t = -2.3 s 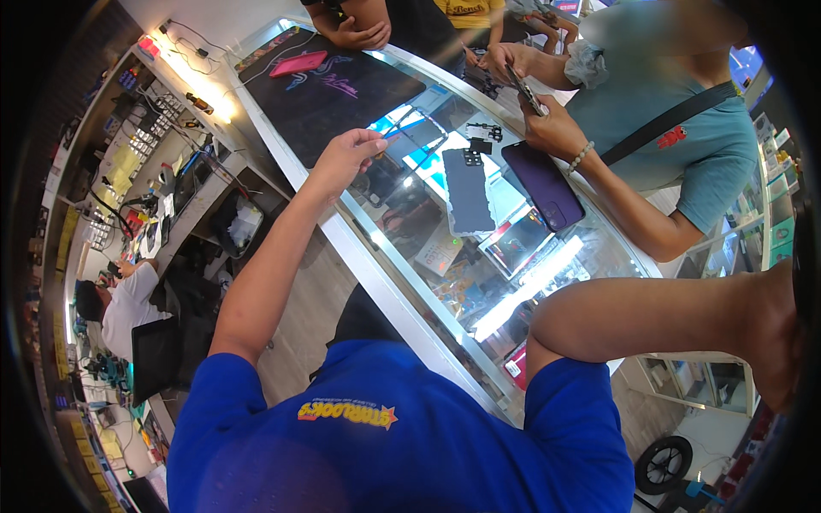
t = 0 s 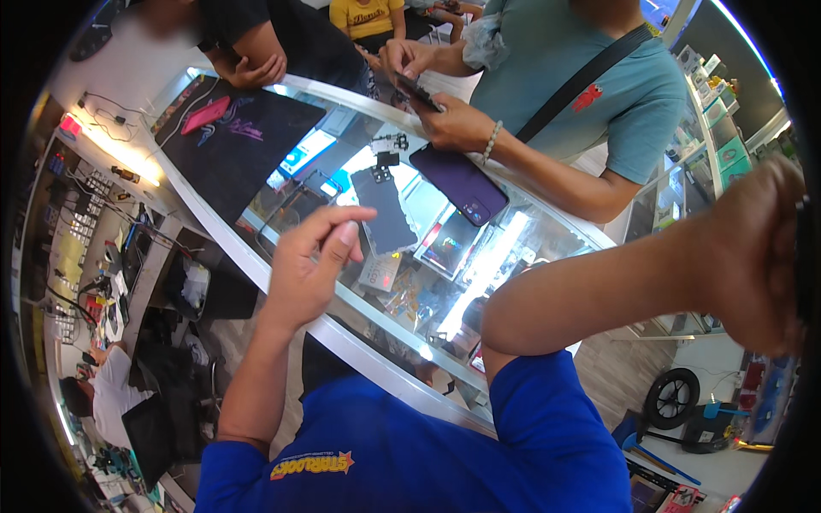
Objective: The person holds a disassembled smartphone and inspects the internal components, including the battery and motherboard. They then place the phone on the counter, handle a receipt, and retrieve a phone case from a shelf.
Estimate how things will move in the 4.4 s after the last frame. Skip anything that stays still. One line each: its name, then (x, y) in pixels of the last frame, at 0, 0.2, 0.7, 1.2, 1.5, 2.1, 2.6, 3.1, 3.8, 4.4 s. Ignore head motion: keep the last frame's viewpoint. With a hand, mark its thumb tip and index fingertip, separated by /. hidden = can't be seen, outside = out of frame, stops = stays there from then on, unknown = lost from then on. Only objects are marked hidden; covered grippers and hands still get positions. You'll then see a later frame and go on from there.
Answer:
disassembled smartphone with exposed battery: (418, 94) (418, 94) (418, 94) (418, 94) (418, 94) (416, 131) (351, 175) (317, 241) (289, 241) (289, 243)
left hand: (351, 226)/(369, 213) (360, 245)/(373, 239) (345, 255)/(357, 250) (384, 129)/(382, 129) (419, 129)/(414, 141) (423, 139)/(420, 144) (339, 183)/(347, 177) (305, 247)/(318, 234) (289, 235)/(299, 210) (293, 232)/(303, 206)

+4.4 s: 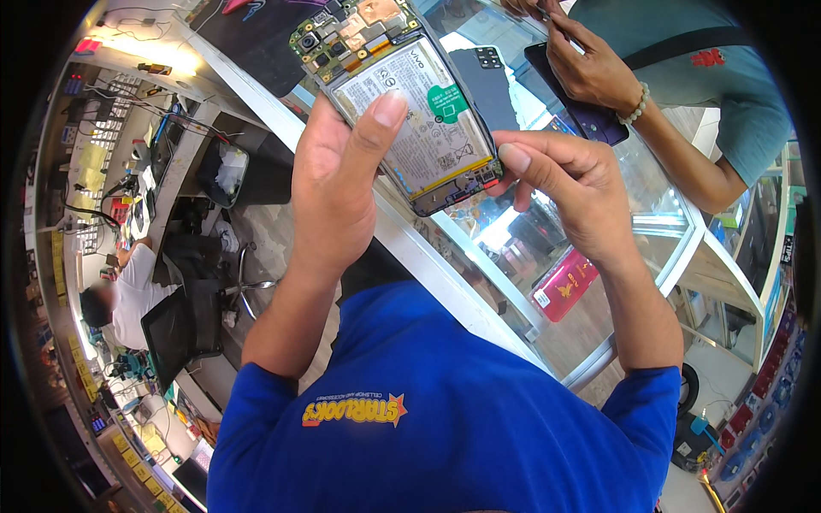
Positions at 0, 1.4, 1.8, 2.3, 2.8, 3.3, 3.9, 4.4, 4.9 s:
disassembled smartphone with exposed battery: (398, 105) (442, 146) (445, 130) (432, 108) (363, 119) (339, 161) (457, 152) (514, 183) (534, 193)
left hand: (386, 97)/(395, 68) (422, 114)/(442, 81) (426, 120)/(443, 78) (412, 128)/(428, 76) (435, 139)/(443, 88) (452, 148)/(457, 93) (469, 150)/(471, 108) unknown
right hand: (510, 152)/(483, 141) (517, 155)/(503, 174) (517, 162)/(510, 178) (508, 179)/(501, 170) (534, 160)/(498, 152) (544, 142)/(507, 157) (528, 148)/(506, 150) (549, 120)/(527, 118) (559, 143)/(533, 132)

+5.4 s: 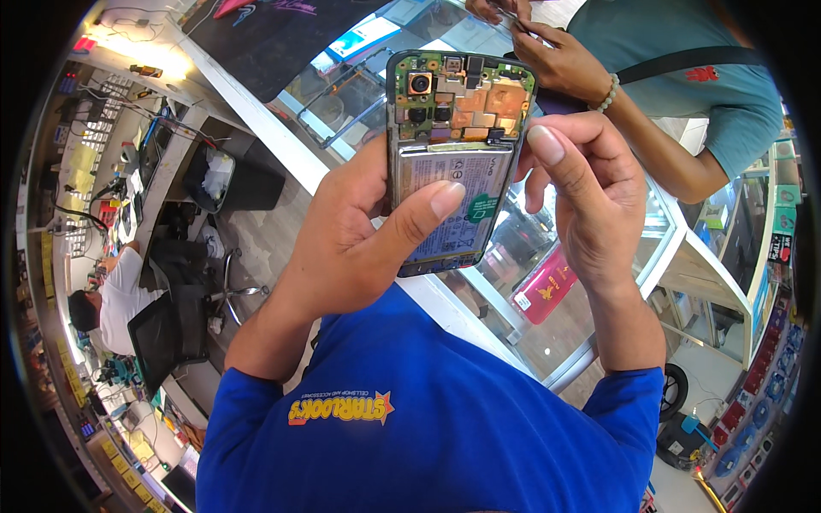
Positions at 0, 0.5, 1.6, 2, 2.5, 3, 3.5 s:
disassembled smartphone with exposed battery: (457, 160) (465, 158) (469, 165) (469, 167) (472, 166) (472, 172) (473, 174)

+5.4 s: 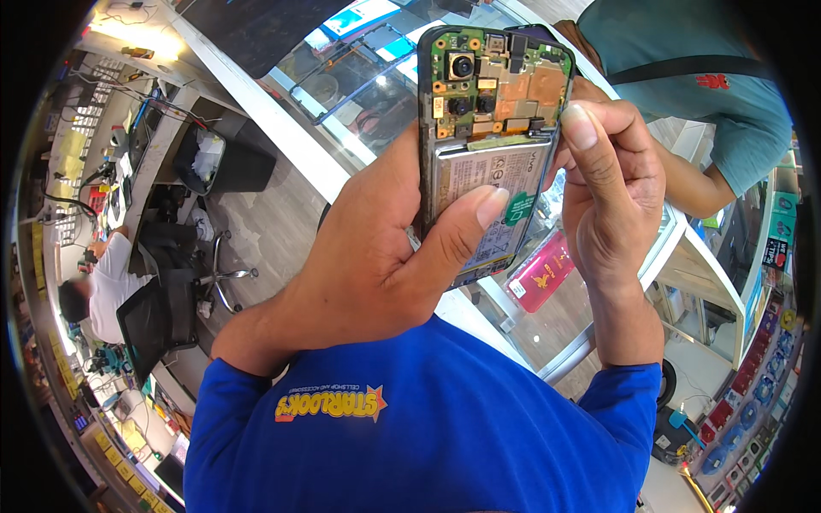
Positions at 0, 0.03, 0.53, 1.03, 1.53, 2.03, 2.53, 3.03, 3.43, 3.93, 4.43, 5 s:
right hand: (586, 119)/(568, 113) (587, 118)/(568, 112) (592, 118)/(575, 108) (595, 118)/(577, 108) (600, 122)/(584, 110) (592, 128)/(582, 109) (590, 133)/(579, 110) (583, 133)/(573, 113) (580, 130)/(570, 111) (579, 126)/(572, 112) (590, 132)/(575, 120) (587, 130)/(577, 122)

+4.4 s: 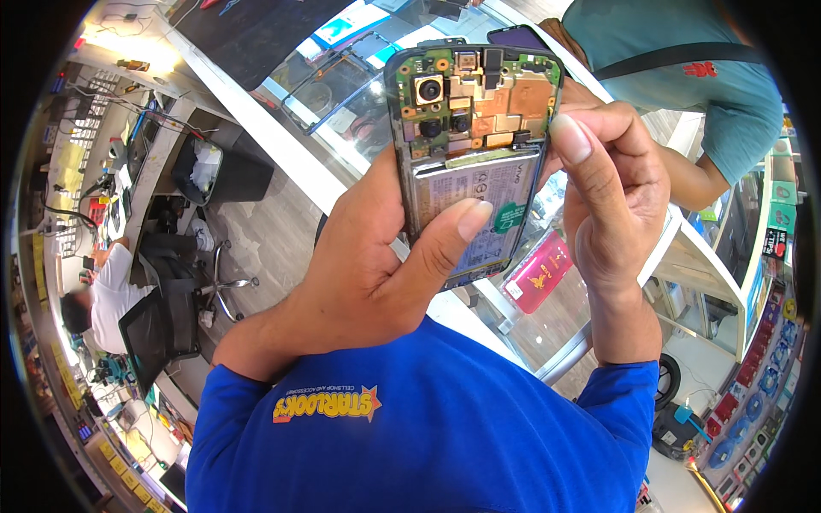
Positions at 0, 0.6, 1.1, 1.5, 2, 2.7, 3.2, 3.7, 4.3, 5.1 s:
disassembled smartphone with exposed battery: (472, 162) (471, 163) (445, 141) (439, 131) (434, 127) (397, 106) (397, 102) (382, 92) (371, 87) (359, 86)
left hand: (478, 217)/(477, 136) (473, 221)/(473, 139) (455, 167)/(456, 109) (446, 161)/(446, 96) (443, 144)/(446, 80) (377, 89)/(393, 47) (378, 79)/(393, 42) (348, 73)/(364, 33) (323, 74)/(344, 37) (330, 81)/(332, 42)
right hand: (569, 140)/(554, 128) (566, 139)/(557, 130) (532, 125)/(516, 97) (521, 140)/(512, 100) (515, 140)/(502, 104) (499, 154)/(507, 118) (500, 158)/(504, 119) (510, 166)/(493, 90) (489, 170)/(505, 96) (506, 147)/(499, 117)

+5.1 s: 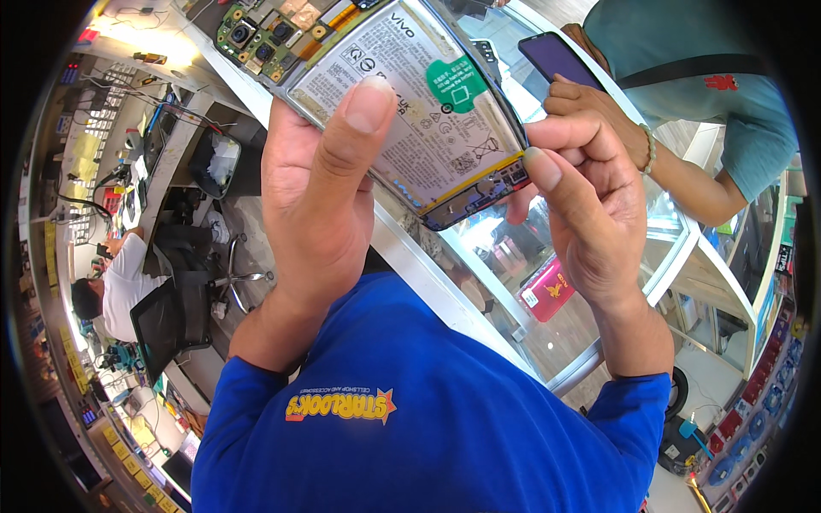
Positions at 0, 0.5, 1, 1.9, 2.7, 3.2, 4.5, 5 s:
disassembled smartphone with exposed battery: (385, 92) (389, 93) (396, 97) (401, 109) (391, 95) (384, 95) (393, 93) (394, 90)
left hand: (356, 87)/(356, 44) (360, 93)/(367, 47) (355, 78)/(377, 41) (372, 85)/(383, 46) (351, 79)/(370, 45) (354, 78)/(375, 41) (377, 81)/(385, 49) (356, 76)/(371, 38)
right hand: (534, 162)/(527, 129) (526, 172)/(531, 123) (542, 163)/(534, 123) (528, 163)/(520, 134) (538, 166)/(527, 132) (525, 176)/(519, 145) (509, 160)/(515, 109) (554, 144)/(512, 112)

